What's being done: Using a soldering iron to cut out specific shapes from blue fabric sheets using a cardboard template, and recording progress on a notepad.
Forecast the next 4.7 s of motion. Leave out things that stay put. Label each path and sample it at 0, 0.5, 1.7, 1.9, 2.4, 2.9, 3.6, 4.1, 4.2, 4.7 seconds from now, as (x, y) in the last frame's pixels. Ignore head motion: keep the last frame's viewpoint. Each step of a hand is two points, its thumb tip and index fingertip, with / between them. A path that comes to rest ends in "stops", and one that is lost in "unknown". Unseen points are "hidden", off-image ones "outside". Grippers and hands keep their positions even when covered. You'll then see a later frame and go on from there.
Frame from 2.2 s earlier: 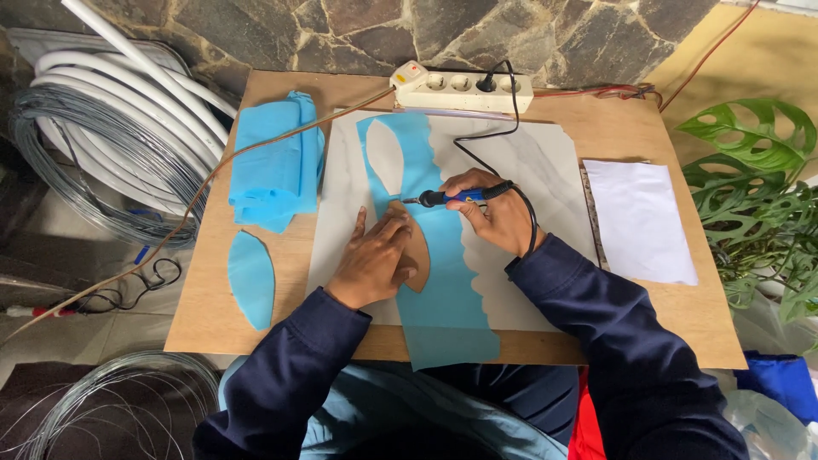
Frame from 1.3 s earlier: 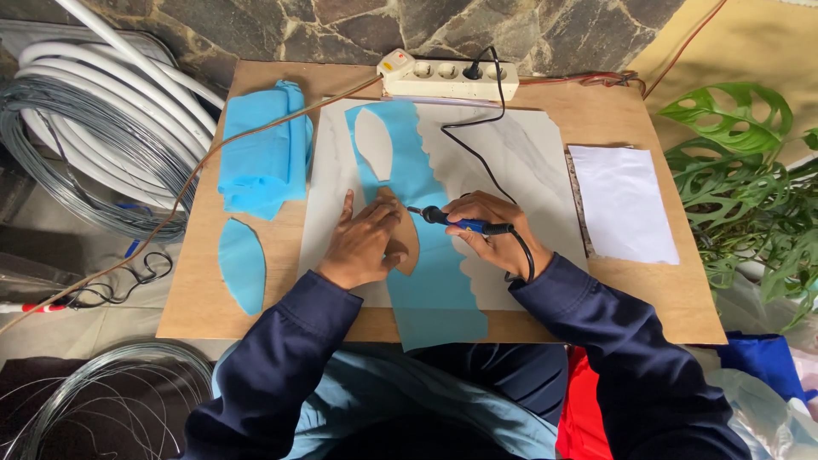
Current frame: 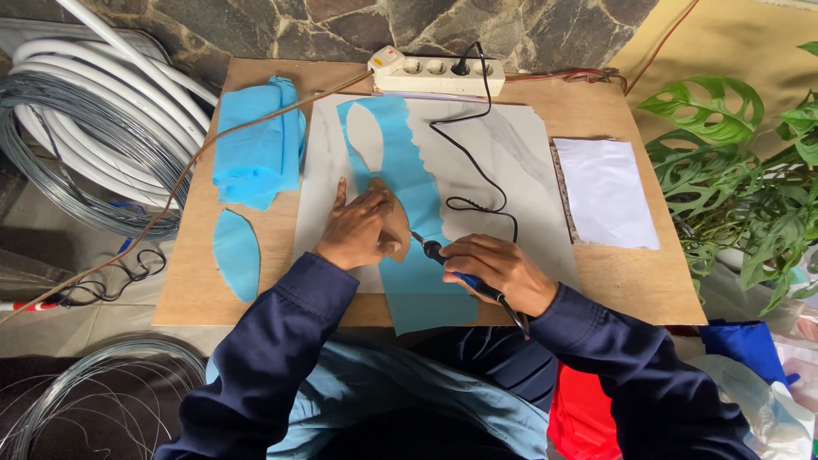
blue and black soldering iron: (460, 272) (454, 291) (434, 317) (434, 317) (456, 261) (446, 252) (438, 286) (431, 306) (431, 307) (455, 290)
right hand: (444, 269)/(448, 268) (438, 287)/(439, 286) (418, 312)/(420, 311) (418, 313)/(420, 311) (440, 261)/(446, 254) (431, 251)/(436, 243) (420, 288)/(425, 281) (415, 304)/(417, 297) (414, 306)/(417, 299) (434, 294)/(440, 283)

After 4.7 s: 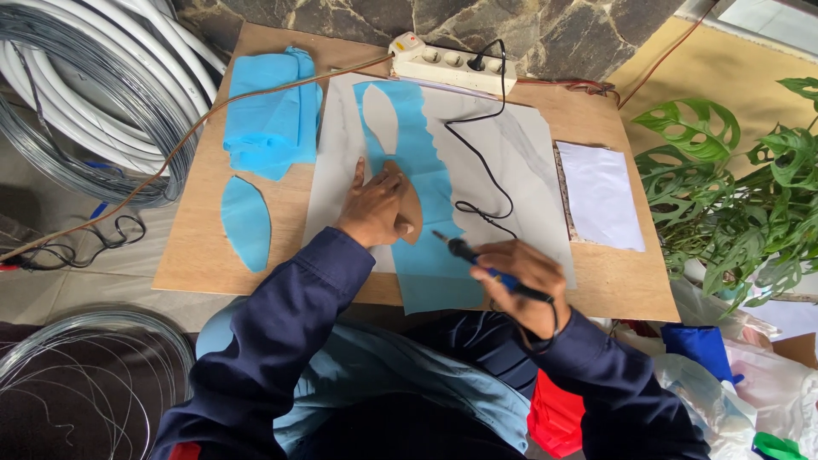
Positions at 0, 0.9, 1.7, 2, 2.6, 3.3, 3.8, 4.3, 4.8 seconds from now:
blue and black soldering iron: (489, 268) (404, 152) (387, 171) (387, 178) (389, 158) (393, 178) (403, 182) (407, 190) (410, 206)
left hand: (412, 227)/(404, 186) (409, 205)/(407, 211) (402, 213)/(408, 214) (398, 216)/(403, 215) (403, 221)/(410, 217) (404, 218)/(406, 215) (400, 219)/(394, 216) (404, 231)/(368, 197) (404, 231)/(367, 196)
right hand: (469, 271)/(475, 262) (389, 150)/(398, 143) (373, 165)/(382, 166) (376, 172)/(385, 173) (372, 152)/(387, 150) (379, 170)/(390, 173) (390, 173)/(401, 179) (391, 182)/(404, 189) (397, 194)/(407, 208)

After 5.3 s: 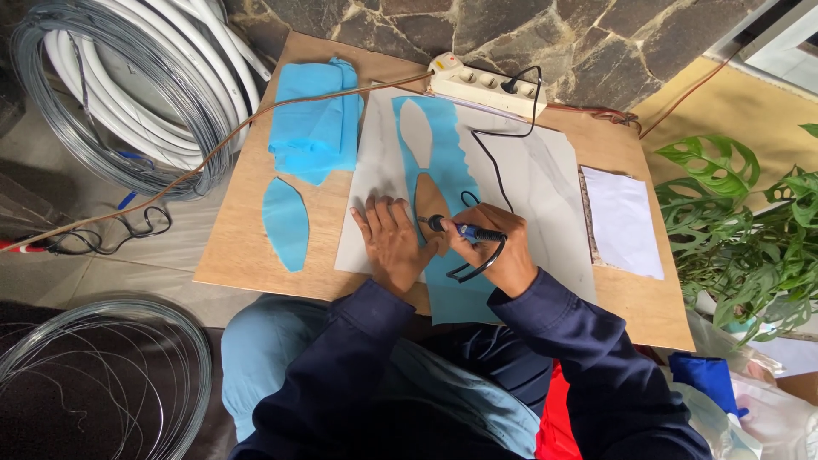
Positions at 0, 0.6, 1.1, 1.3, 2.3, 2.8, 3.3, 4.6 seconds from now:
blue and black soldering iron: (461, 230) (512, 234) (539, 255) (508, 260) (465, 272) (481, 278) (497, 283) (531, 286)
left hand: (435, 241)/(404, 207) (434, 241)/(414, 202) (434, 243)/(423, 192) (404, 228)/(417, 187) (397, 226)/(418, 194) (405, 225)/(427, 210) (432, 224)/(429, 219) (438, 230)/(429, 218)
right hand: (448, 216)/(454, 230) (500, 222)/(504, 229) (530, 239)/(531, 248) (495, 244)/(500, 251) (451, 263)/(460, 263) (468, 266)/(473, 269) (485, 270)/(488, 275) (520, 272)/(523, 281)

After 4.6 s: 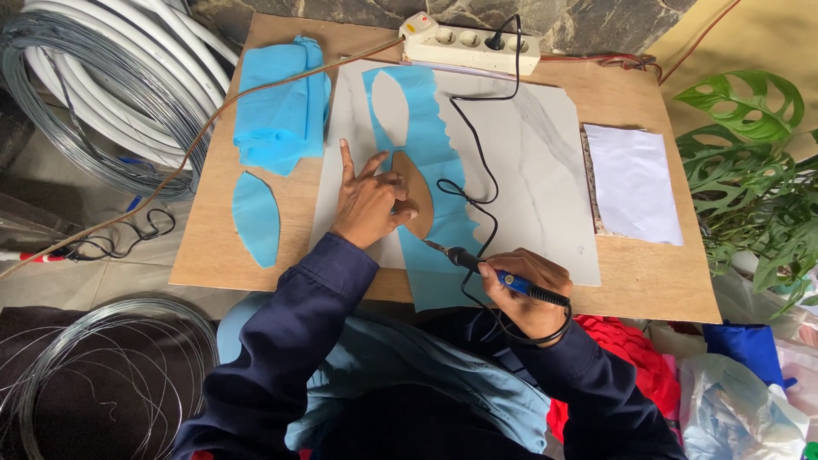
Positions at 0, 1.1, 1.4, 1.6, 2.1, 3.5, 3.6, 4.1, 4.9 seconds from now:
blue and black soldering iron: (495, 273) (451, 265) (441, 264) (447, 269) (476, 275) (627, 194) stops
left hand: (415, 213)/(406, 200) (381, 201)/(402, 201) (382, 200)/(403, 202) (382, 200)/(403, 202) (384, 197)/(401, 202) (382, 198)/(402, 203) (382, 198)/(402, 201) (378, 201)/(402, 199) (386, 146)/(366, 139)
right hand: (482, 258)/(487, 268) (436, 255)/(442, 256) (427, 258)/(433, 258) (433, 260)/(440, 261) (461, 263)/(466, 268) (639, 222)/(628, 216) (647, 225)/(632, 218) (707, 219)/(685, 193) (412, 213)/(411, 202)

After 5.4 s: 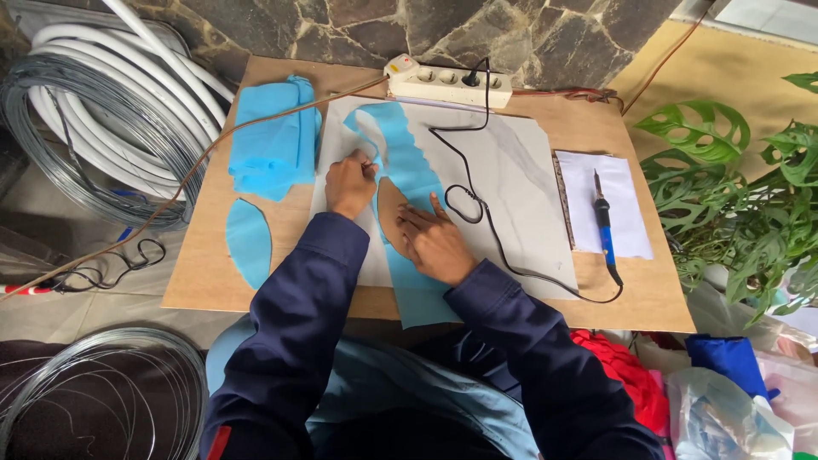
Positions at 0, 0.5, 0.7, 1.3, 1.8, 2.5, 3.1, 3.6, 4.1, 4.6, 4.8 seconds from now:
leaf-shaped cardboard template: (396, 218) (396, 218) (396, 218) (396, 218) (396, 218) (396, 218) (396, 218) (359, 220) (357, 252) (370, 278) (376, 301)
blue fabric strip with cutouts: (417, 197) (416, 200) (415, 200) (417, 198) (428, 220) (427, 227) (441, 210) (430, 211) (414, 215) stops
leaf-shaped blue fabric piece: hidden hidden hidden hidden hidden hidden hidden hidden hidden (365, 268) (339, 273)
left hand: (372, 167)/(368, 171) (378, 176)/(368, 159) (373, 180)/(367, 169) (398, 221)/(393, 216) (396, 235)/(393, 220) (400, 244)/(397, 232) (406, 209)/(363, 187) (367, 205)/(345, 195) (351, 247)/(351, 246) (370, 291)/(373, 270) (334, 301)/(347, 286)
right hand: (403, 237)/(397, 224) (403, 237)/(397, 225) (403, 237)/(397, 225) (402, 238)/(397, 226) (437, 257)/(457, 237) (451, 253)/(453, 248) (499, 215)/(503, 210) (474, 227)/(483, 212) (366, 273)/(372, 267) (366, 287)/(370, 279) (377, 303)/(377, 309)

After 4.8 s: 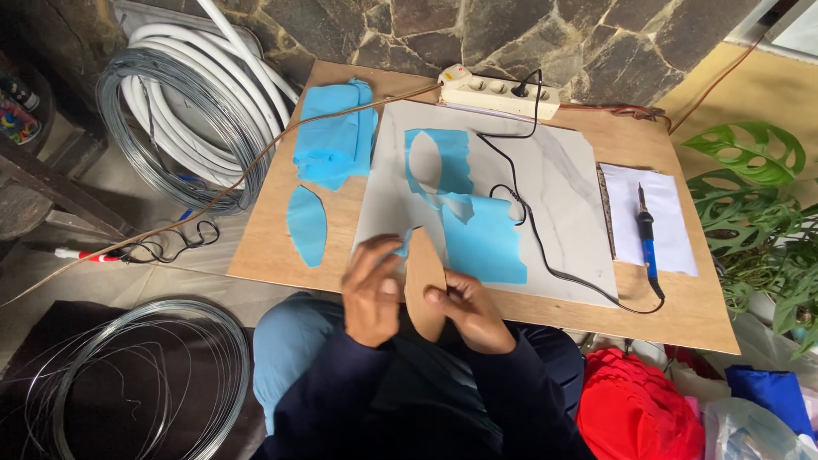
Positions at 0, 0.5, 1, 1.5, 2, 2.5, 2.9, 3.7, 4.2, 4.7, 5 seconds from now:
leaf-shaped cardboard template: (424, 284) (458, 329) (454, 344) (476, 283) (443, 281) (520, 268) (522, 225) (450, 235) (454, 228) stops
blue fabric strip with cutouts: (463, 208) (463, 208) (463, 208) (475, 201) (467, 191) (454, 181) (459, 181) (455, 165) stops
leaf-shaped blue fabric piece: (403, 247) (294, 238) (284, 200) (301, 214) stops
left hand: (396, 273)/(404, 263) (295, 222)/(291, 191) (317, 217)/(313, 224) (431, 163)/(433, 148) (457, 164)/(445, 131) (424, 169)/(425, 146) (434, 287)/(438, 259) (434, 295)/(437, 269) (433, 280)/(434, 264) (433, 278)/(433, 267) (439, 263)/(434, 256)
right hand: (425, 286)/(424, 291) (461, 330)/(473, 344) (459, 349)/(447, 352) (474, 293)/(487, 290) (445, 294)/(460, 291) (525, 283)/(522, 281) (535, 233)/(533, 214) (437, 210)/(436, 212) (437, 271)/(442, 239) (444, 276)/(444, 253) (445, 274)/(447, 255)

